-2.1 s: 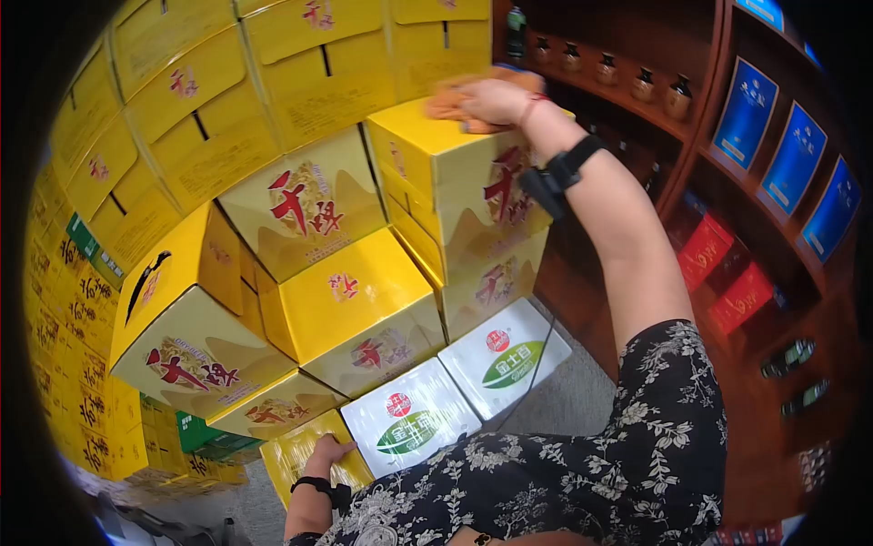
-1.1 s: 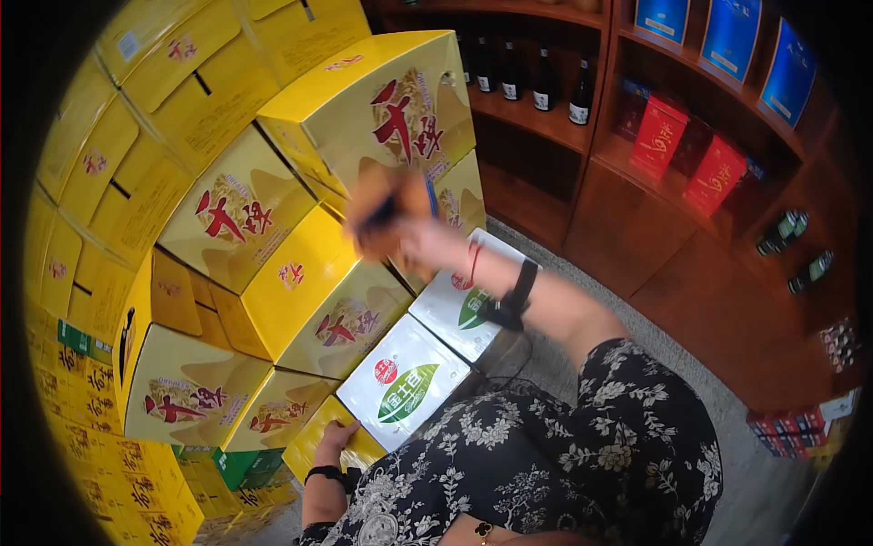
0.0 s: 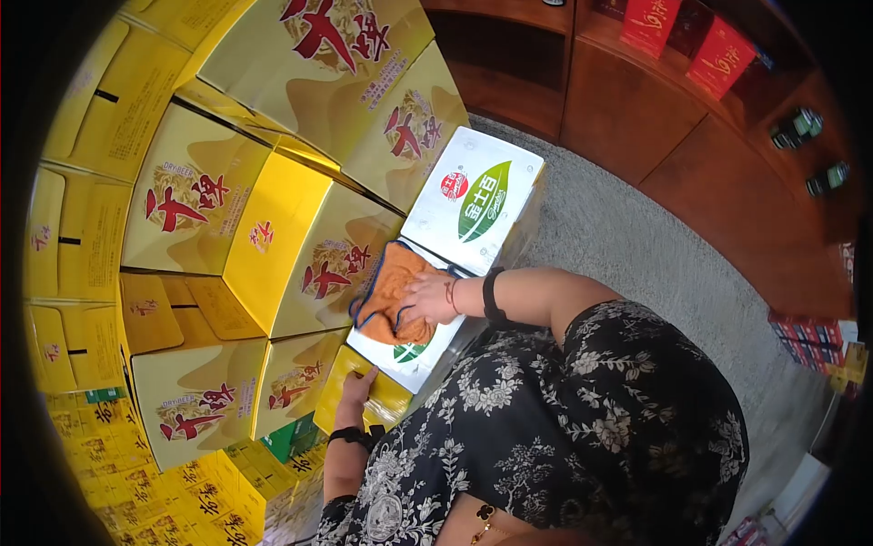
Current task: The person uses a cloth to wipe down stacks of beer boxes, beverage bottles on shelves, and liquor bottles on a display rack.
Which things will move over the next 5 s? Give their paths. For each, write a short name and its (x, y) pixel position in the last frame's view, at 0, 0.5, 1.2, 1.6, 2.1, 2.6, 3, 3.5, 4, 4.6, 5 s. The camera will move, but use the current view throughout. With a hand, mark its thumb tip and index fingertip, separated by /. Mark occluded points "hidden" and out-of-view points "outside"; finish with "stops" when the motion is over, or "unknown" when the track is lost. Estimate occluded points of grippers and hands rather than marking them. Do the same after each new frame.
orange cloth with blue trim: (394, 293) (508, 195) (526, 280) (679, 380) (720, 346) (779, 358) (772, 261) (779, 152) (767, 143) (814, 217) (766, 178)
left hand: (377, 367)/(367, 375) (377, 366)/(366, 372) (372, 360)/(374, 369) (371, 368)/(372, 371) (573, 338)/(566, 312) (789, 356)/(795, 324) (784, 253)/(781, 229) (781, 155)/(776, 131) (778, 165)/(772, 147) (809, 195)/(807, 191) (768, 124)/(759, 116)
right hand: (431, 311)/(410, 309) (495, 233)/(491, 214) (528, 306)/(521, 298) (680, 372)/(681, 368) (728, 347)/(727, 333) (797, 355)/(788, 335) (791, 392)/(782, 386) (787, 406)/(780, 408) (762, 427)/(759, 426) (785, 409)/(780, 408) (781, 421)/(777, 420)

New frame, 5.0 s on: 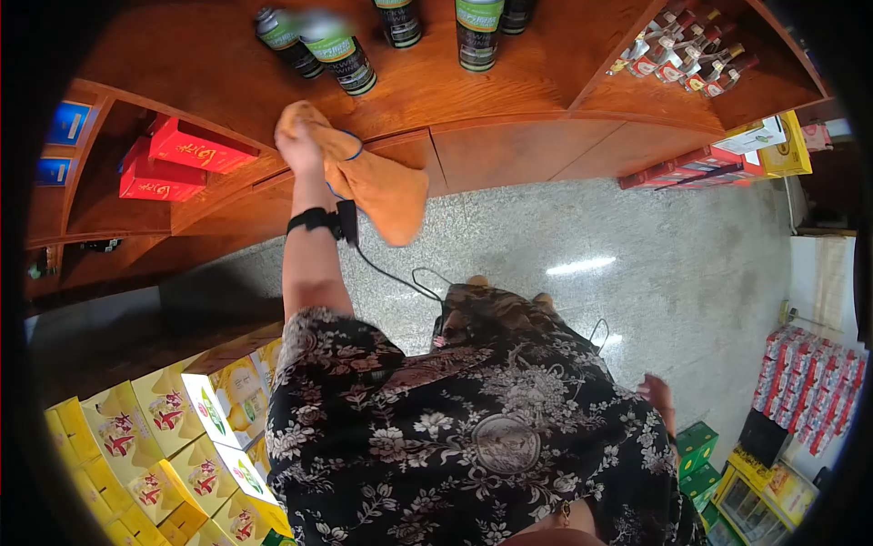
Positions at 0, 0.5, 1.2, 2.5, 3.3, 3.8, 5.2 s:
orange cloth with blue trim: (362, 173) (422, 134) (445, 108) (712, 184) (726, 171) (605, 90) (719, 154)
left hand: (298, 124)/(290, 124) (458, 124)/(440, 105) (457, 108)/(433, 107) (715, 181)/(712, 174) (722, 174)/(719, 158) (618, 110)/(603, 100) (718, 154)/(710, 146)
right hand: (644, 379)/(642, 374) (626, 377)/(624, 371) (673, 316)/(667, 313) (714, 268)/(719, 244) (761, 193)/(749, 179) (756, 221)/(746, 215) (787, 267)/(782, 265)

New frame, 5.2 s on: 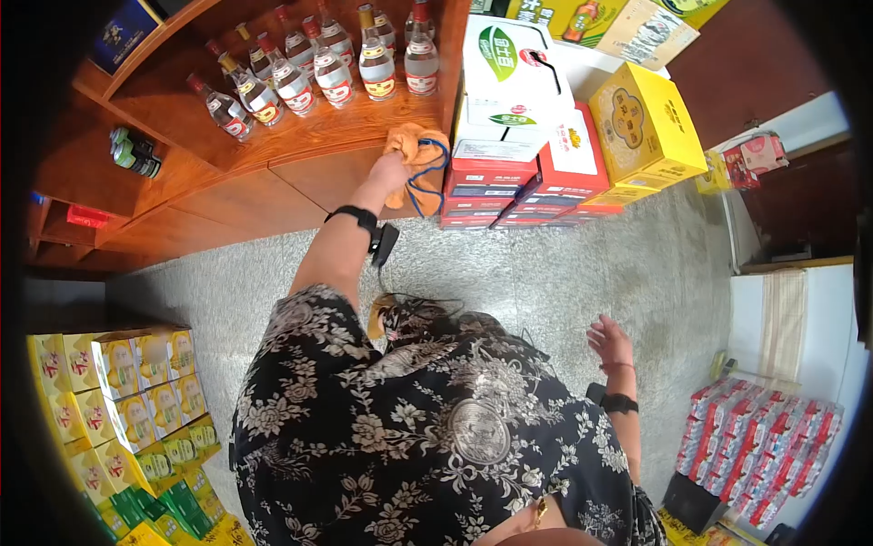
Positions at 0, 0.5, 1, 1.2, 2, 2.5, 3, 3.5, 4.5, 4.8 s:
orange cloth with blue trim: (419, 164) (568, 198) (583, 123) (563, 44) (475, 33) (512, 33) (487, 36) (582, 62) (664, 90) (634, 87)
left hand: (406, 165)/(401, 158) (572, 178)/(580, 181) (545, 134)/(530, 133) (509, 109)/(505, 80) (502, 115)/(505, 84) (502, 115)/(506, 83) (504, 115)/(505, 83) (508, 114)/(512, 86) (669, 156)/(673, 146) (669, 156)/(674, 148)
right hand: (607, 320)/(600, 317) (558, 225)/(586, 165) (583, 125)/(586, 98) (571, 50)/(575, 24) (479, 46)/(476, 27) (511, 23)/(510, 13) (489, 49)/(490, 35) (598, 66)/(585, 54) (661, 95)/(663, 84) (638, 90)/(632, 76)

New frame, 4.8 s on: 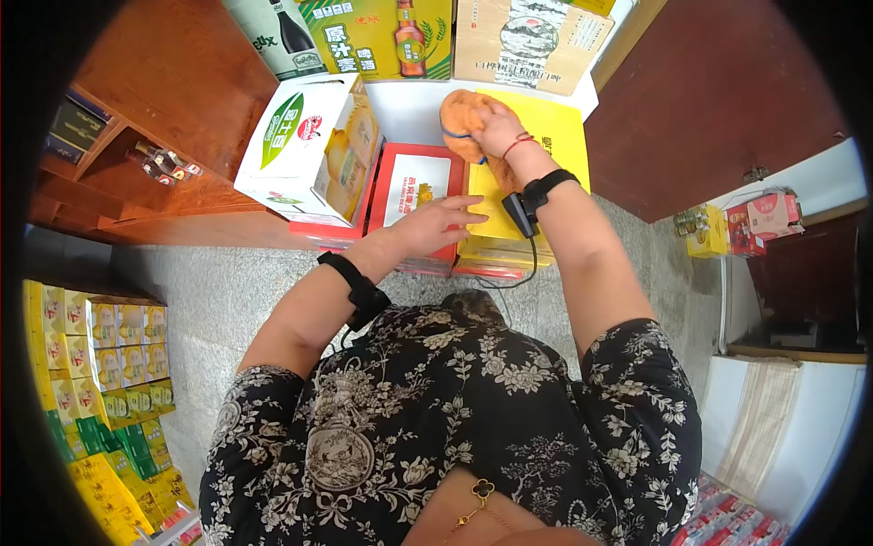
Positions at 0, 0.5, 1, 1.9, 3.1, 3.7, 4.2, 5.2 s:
orange cloth with blue trim: (473, 127) (551, 151) (575, 183) (514, 213) (419, 217) (428, 211) (414, 191) (522, 285)
left hand: (464, 234)/(484, 220) (464, 234)/(484, 221) (464, 235)/(484, 221) (316, 182)/(321, 161) (327, 195)/(326, 164) (328, 196)/(327, 166) (329, 198)/(328, 169) (329, 220)/(330, 179)
right hand: (474, 131)/(478, 111) (545, 168)/(556, 147) (572, 194)/(585, 172) (518, 241)/(525, 214) (407, 227)/(420, 204) (420, 224)/(433, 201) (407, 209)/(418, 190) (529, 312)/(540, 291)

